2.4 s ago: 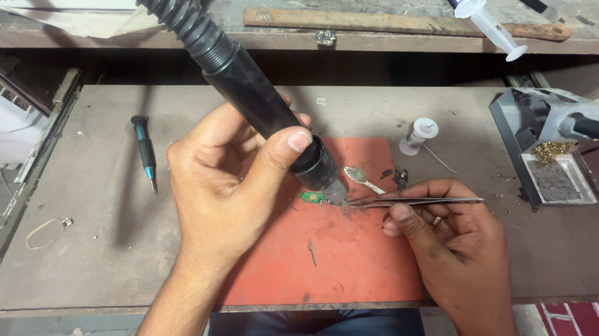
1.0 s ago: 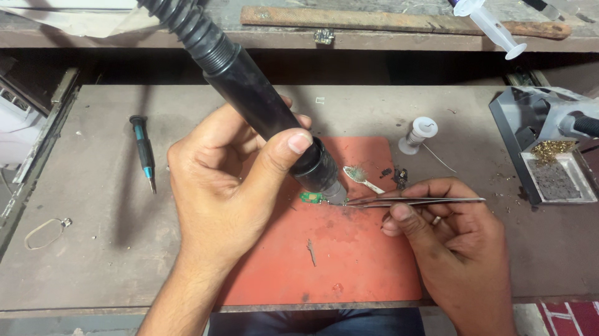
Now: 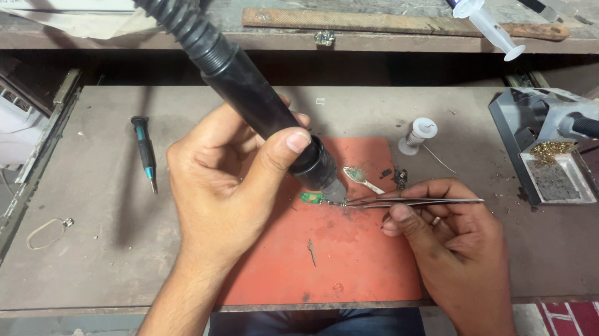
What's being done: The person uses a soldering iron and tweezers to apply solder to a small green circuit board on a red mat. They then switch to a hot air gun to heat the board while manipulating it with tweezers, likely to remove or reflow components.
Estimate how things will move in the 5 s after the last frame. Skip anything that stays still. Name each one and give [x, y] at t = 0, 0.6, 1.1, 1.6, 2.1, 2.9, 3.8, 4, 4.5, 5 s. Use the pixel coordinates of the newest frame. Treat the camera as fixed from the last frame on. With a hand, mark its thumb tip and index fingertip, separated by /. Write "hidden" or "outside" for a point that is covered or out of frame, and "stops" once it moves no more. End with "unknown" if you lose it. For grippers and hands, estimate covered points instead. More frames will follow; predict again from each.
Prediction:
black hot air gun: [268, 113] [269, 115] [267, 114] [266, 114] [267, 114] [263, 111] [234, 96] [216, 93] [219, 95] [223, 98]
metal tweezers: [416, 202] [416, 202] [415, 201] [415, 202] [415, 201] [416, 199] [414, 196] [405, 184] [385, 172] [422, 178]
left hand: [301, 136]/[292, 120] [300, 137]/[291, 118] [301, 135]/[292, 120] [301, 136]/[292, 119] [300, 136]/[291, 119] [297, 134]/[288, 117] [269, 115]/[256, 94] [252, 108]/[238, 82] [251, 114]/[239, 89] [259, 117]/[243, 87]
right hand: [399, 210]/[405, 195] [398, 210]/[406, 195] [398, 210]/[405, 195] [398, 210]/[405, 197] [398, 209]/[404, 196] [398, 208]/[404, 194] [394, 204]/[401, 190] [385, 191]/[390, 182] [369, 179]/[373, 166] [396, 185]/[407, 169]

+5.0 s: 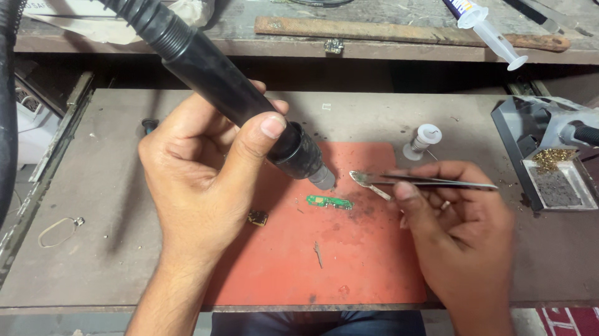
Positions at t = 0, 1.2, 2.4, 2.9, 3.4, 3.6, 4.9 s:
black hot air gun: [241, 100] [282, 116] [279, 115] [260, 105] [255, 105] [256, 107] [264, 107]
metal tweezers: [431, 182] [421, 203] [427, 201] [414, 193] stops
left hand: [275, 119]/[260, 90] [314, 136]/[304, 119] [312, 134]/[300, 115] [295, 127]/[281, 100] [288, 128]/[275, 100] [288, 127]/[278, 107] [300, 128]/[283, 93]
right hand: [405, 188]/[416, 173] [404, 210]/[410, 196] [409, 207]/[415, 195] [397, 199]/[400, 191] [390, 198]/[395, 188] [393, 197]/[399, 189] [392, 202]/[399, 191]

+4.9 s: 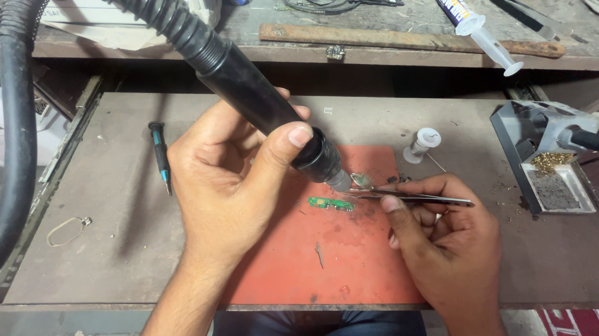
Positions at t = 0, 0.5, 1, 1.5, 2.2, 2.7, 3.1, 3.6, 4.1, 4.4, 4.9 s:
black hot air gun: [268, 110] [261, 113] [254, 114] [261, 119] [260, 116] [254, 117] [254, 117] [258, 118] [222, 99] [217, 98] [215, 102]
metal tweezers: [410, 197] [410, 196] [405, 200] [410, 202] [411, 201] [414, 211] [411, 211] [410, 207] [418, 182] [404, 164] [399, 165]
small green circuit board: [331, 204] [331, 204] [331, 204] [331, 204] [331, 204] [331, 204] [331, 204] [332, 202] [339, 180] [332, 164] [330, 163]
left hand: [302, 131]/[286, 97] [295, 133]/[279, 101] [288, 134]/[273, 107] [293, 138]/[280, 112] [295, 136]/[279, 107] [287, 135]/[274, 109] [287, 135]/[274, 109] [290, 137]/[278, 111] [259, 118]/[243, 93] [253, 119]/[235, 92] [252, 123]/[235, 98]
right hand: [391, 203]/[398, 193] [392, 204]/[400, 194] [386, 207]/[394, 197] [391, 207]/[400, 197] [393, 207]/[402, 196] [392, 217]/[399, 207] [390, 218]/[396, 206] [389, 215]/[394, 204] [393, 188]/[399, 177] [384, 169]/[388, 161] [376, 170]/[382, 161]

